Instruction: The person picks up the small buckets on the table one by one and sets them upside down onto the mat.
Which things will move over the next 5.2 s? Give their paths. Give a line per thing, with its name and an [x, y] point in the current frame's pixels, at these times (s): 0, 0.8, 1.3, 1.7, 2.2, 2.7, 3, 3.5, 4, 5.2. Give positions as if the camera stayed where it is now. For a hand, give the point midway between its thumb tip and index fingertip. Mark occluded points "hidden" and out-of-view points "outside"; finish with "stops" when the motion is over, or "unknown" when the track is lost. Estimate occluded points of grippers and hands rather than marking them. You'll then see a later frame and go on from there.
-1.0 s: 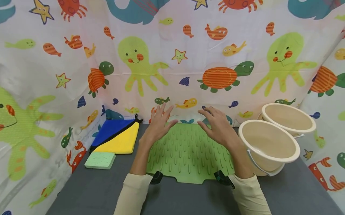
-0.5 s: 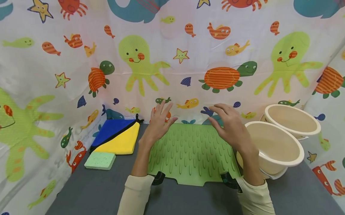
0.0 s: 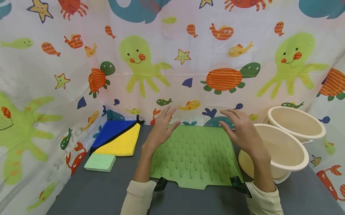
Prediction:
small beige plastic bucket: [278, 152] [278, 152] [269, 153] [273, 158] [263, 144] [228, 129] [204, 122] [190, 117] [180, 110] [170, 129]
left hand: [180, 115] [242, 138] [249, 142] [248, 142] [234, 130] [203, 118] [186, 116] [172, 111] [172, 111] [162, 126]
right hand: [222, 117] [265, 155] [273, 143] [290, 143] [292, 135] [253, 128] [229, 121] [212, 121] [199, 121] [183, 148]

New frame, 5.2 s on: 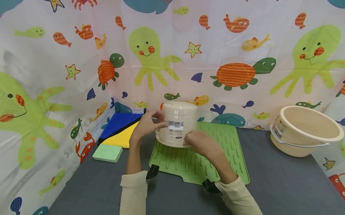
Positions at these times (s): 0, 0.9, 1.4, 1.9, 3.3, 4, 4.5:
small beige plastic bucket: [178, 124] [176, 136] stops
right hand: [190, 145] [185, 127] [188, 125] [188, 125] [187, 123] [203, 114] [240, 103]

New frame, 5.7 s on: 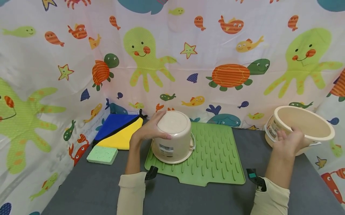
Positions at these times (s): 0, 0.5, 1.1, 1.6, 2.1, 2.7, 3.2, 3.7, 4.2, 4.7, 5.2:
small beige plastic bucket: hidden [300, 129] [282, 136] [270, 139] [271, 140] [267, 139] [259, 133] [250, 128] [240, 128] [231, 113] [226, 107]
left hand: [171, 122] [172, 122] [171, 121] [171, 121] [171, 121] [172, 122] [186, 117] [225, 111] [224, 105] stops

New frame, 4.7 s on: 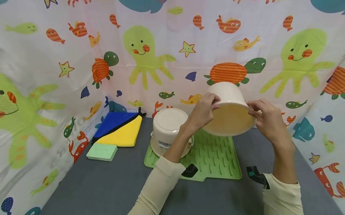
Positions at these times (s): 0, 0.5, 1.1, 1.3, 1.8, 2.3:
small beige plastic bucket: [228, 110] [223, 104] [220, 131] [220, 139] [221, 139] hidden
left hand: [220, 104] [220, 105] [211, 155] [209, 163] [215, 131] unknown
right hand: [247, 108] [241, 108] [234, 151] [236, 136] [236, 132] unknown

